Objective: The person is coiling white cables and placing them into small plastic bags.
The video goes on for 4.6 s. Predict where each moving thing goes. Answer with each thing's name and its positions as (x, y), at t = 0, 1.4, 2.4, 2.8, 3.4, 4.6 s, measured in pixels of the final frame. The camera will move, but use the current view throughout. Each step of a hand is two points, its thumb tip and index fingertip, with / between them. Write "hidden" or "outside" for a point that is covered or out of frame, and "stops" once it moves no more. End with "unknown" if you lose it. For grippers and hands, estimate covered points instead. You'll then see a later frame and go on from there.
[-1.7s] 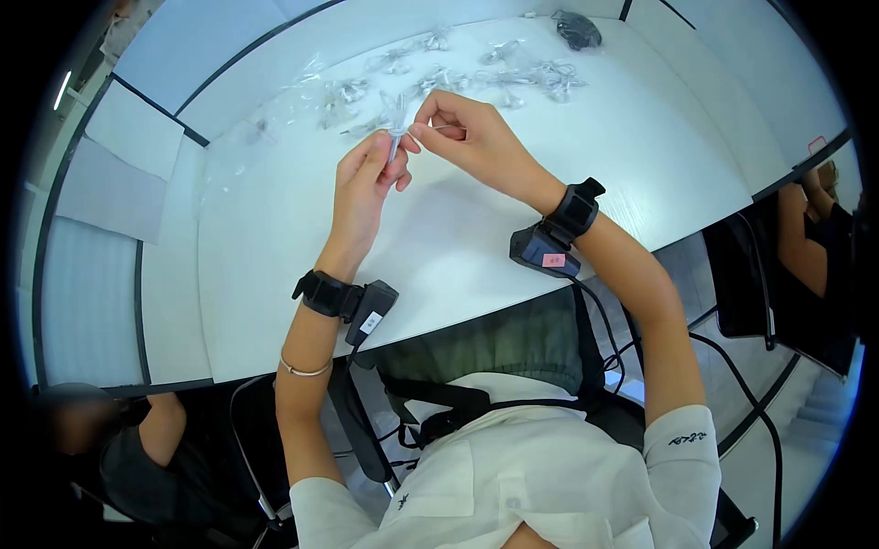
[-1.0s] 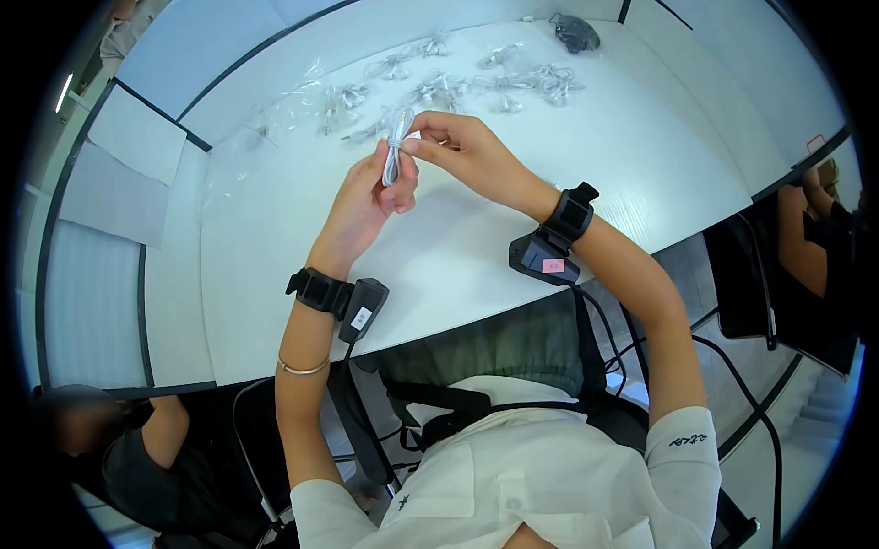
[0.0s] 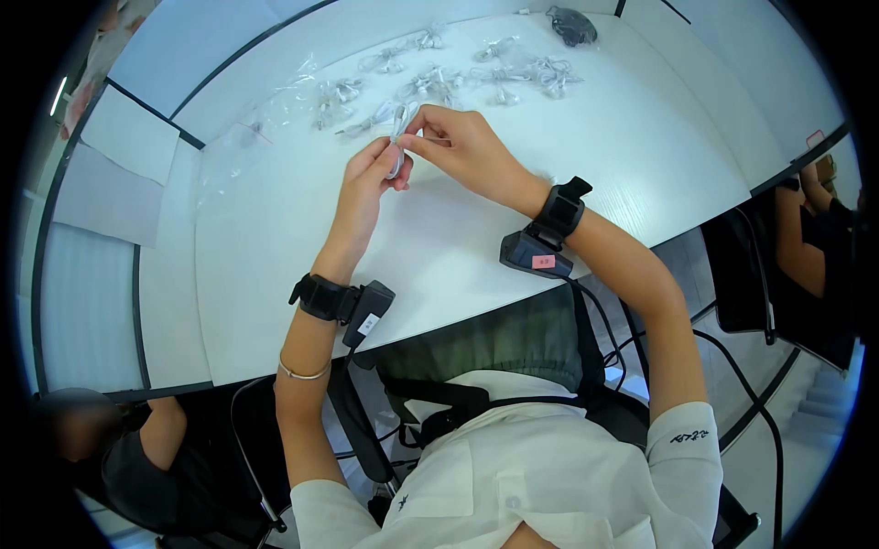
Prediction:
left hand: (393, 142)/(412, 152) (384, 137)/(403, 174) (391, 142)/(407, 158) (380, 135)/(396, 144) (377, 137)/(383, 134) (379, 139)/(392, 124)

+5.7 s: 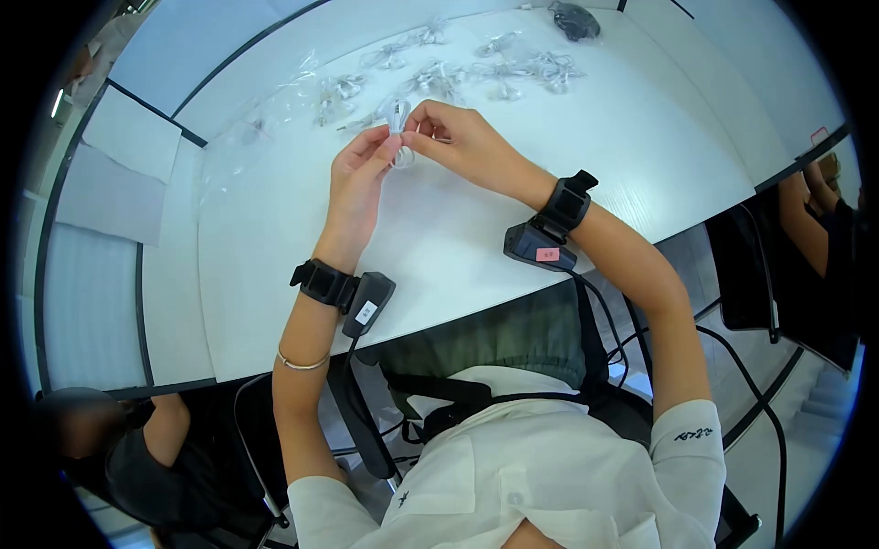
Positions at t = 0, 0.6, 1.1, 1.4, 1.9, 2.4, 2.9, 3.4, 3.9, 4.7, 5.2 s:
coiled white cable: (397, 133) (397, 132) (393, 131) (394, 131) (392, 132) (401, 134) (398, 131) (399, 130) (401, 131) (383, 125) (351, 124)
left hand: (393, 137)/(396, 129) (383, 132)/(398, 124) (381, 130)/(400, 125) (380, 131)/(403, 125) (377, 128)/(402, 122) (389, 134)/(400, 128) (399, 141)/(399, 129) (392, 140)/(393, 123) (395, 138)/(408, 131) (375, 125)/(396, 120) (341, 122)/(361, 114)
right hand: (410, 139)/(415, 137) (410, 134)/(413, 131) (408, 136)/(418, 134) (412, 128)/(419, 139) (415, 130)/(418, 136) (415, 137)/(426, 136) (414, 136)/(424, 134) (412, 132)/(423, 133) (414, 133)/(426, 134) (409, 130)/(409, 124) (420, 120)/(422, 114)

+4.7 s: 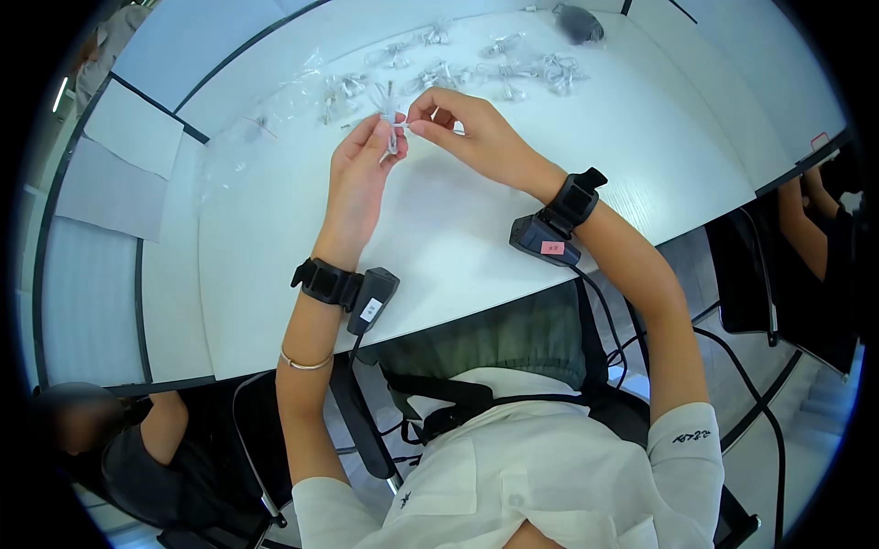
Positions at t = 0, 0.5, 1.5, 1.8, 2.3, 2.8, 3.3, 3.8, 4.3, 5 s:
coiled white cable: (390, 124) (358, 122) (384, 123) (401, 128) (398, 127) (404, 129) (410, 130) (402, 128) stops
left hand: (382, 124)/(402, 119) (348, 120)/(368, 112) (375, 123)/(398, 120) (392, 124)/(409, 124) (389, 127)/(401, 123) (392, 130)/(400, 134) (405, 133)/(402, 128) (391, 130)/(402, 122) (401, 131)/(416, 128) (397, 129)/(404, 121)
right hand: (417, 129)/(416, 124) (428, 120)/(429, 114) (414, 141)/(410, 136) (412, 144)/(416, 152) (419, 132)/(422, 137) (424, 135)/(426, 135) (425, 136)/(430, 132) (419, 137)/(426, 135) (419, 133)/(434, 125) (424, 131)/(426, 130)

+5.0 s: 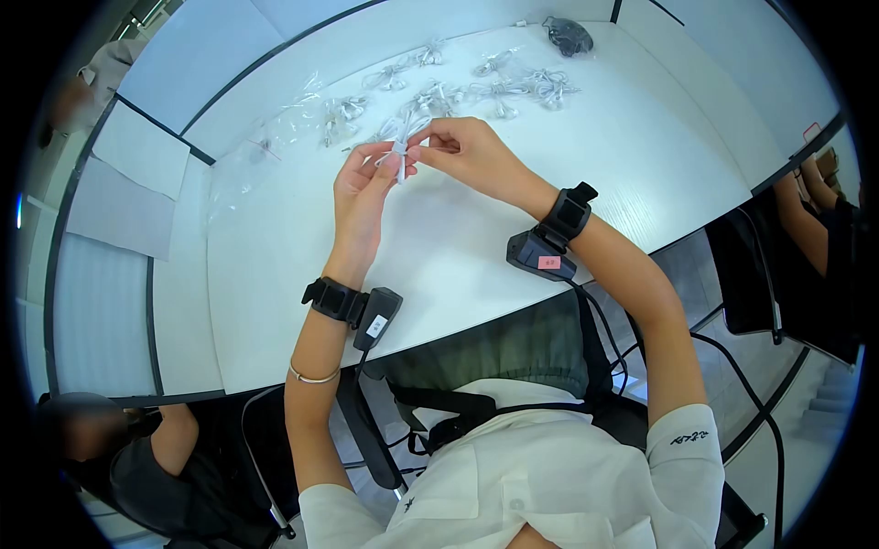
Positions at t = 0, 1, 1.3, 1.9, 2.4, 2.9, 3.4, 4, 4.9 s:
left hand: (392, 154)/(399, 145) (406, 160)/(405, 157) (390, 151)/(404, 153) (413, 166)/(412, 152) (403, 160)/(399, 147) (410, 163)/(405, 146) (402, 153)/(404, 155) (382, 149)/(393, 151) (383, 151)/(399, 154)
right hand: (418, 155)/(420, 153) (420, 162)/(426, 160) (413, 156)/(418, 159) (415, 158)/(421, 157) (413, 154)/(420, 152) (413, 154)/(439, 154) (413, 151)/(427, 153) (412, 154)/(416, 156) (411, 152)/(424, 154)

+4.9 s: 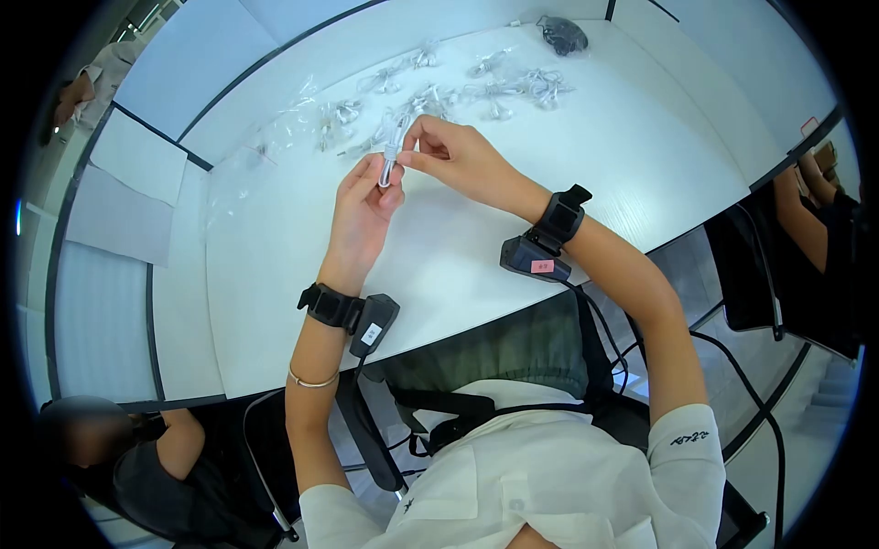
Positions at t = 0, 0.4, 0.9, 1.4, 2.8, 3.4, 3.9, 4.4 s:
left hand: (376, 157)/(393, 160) (377, 158)/(404, 157) (398, 160)/(397, 153) (376, 154)/(392, 149) (396, 163)/(395, 153) (394, 161)/(405, 173) (385, 157)/(388, 183) (392, 160)/(410, 162)

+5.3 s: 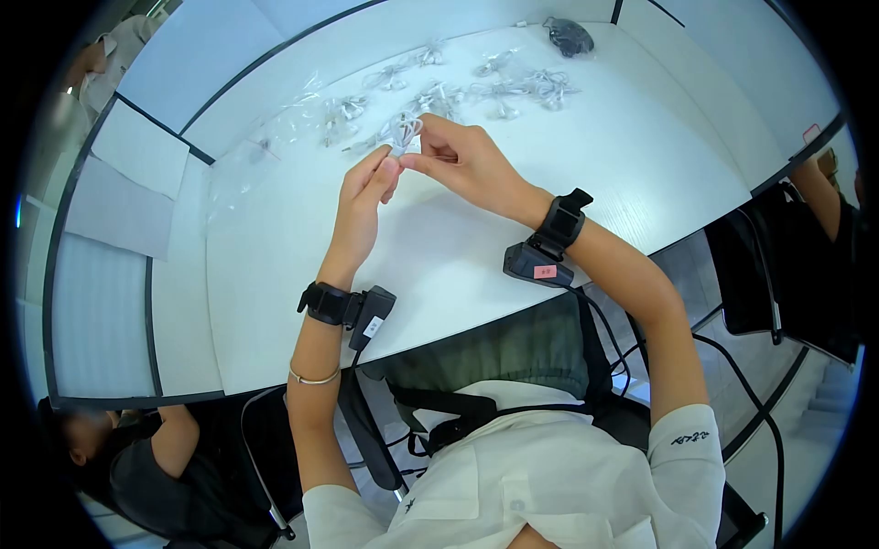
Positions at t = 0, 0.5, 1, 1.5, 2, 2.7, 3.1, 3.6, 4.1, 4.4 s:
coiled white cable: (400, 147) (399, 146) (396, 145) (416, 162) (428, 174) (432, 175) (436, 187) (440, 188) (425, 183) (427, 174)
left hand: (393, 153)/(388, 182) (402, 157)/(405, 178) (388, 149)/(389, 184) (408, 166)/(413, 194) (415, 176)/(416, 209) (406, 176)/(419, 197) (409, 185)/(418, 206) (411, 187)/(413, 212) (410, 185)/(426, 207) (411, 178)/(413, 204)
right hand: (406, 161)/(435, 155) (410, 156)/(423, 149) (410, 160)/(412, 155) (420, 184)/(404, 155) (420, 199)/(419, 180) (425, 191)/(427, 179) (428, 204)/(435, 190) (433, 206)/(438, 190) (424, 200)/(425, 188) (422, 195)/(419, 178)

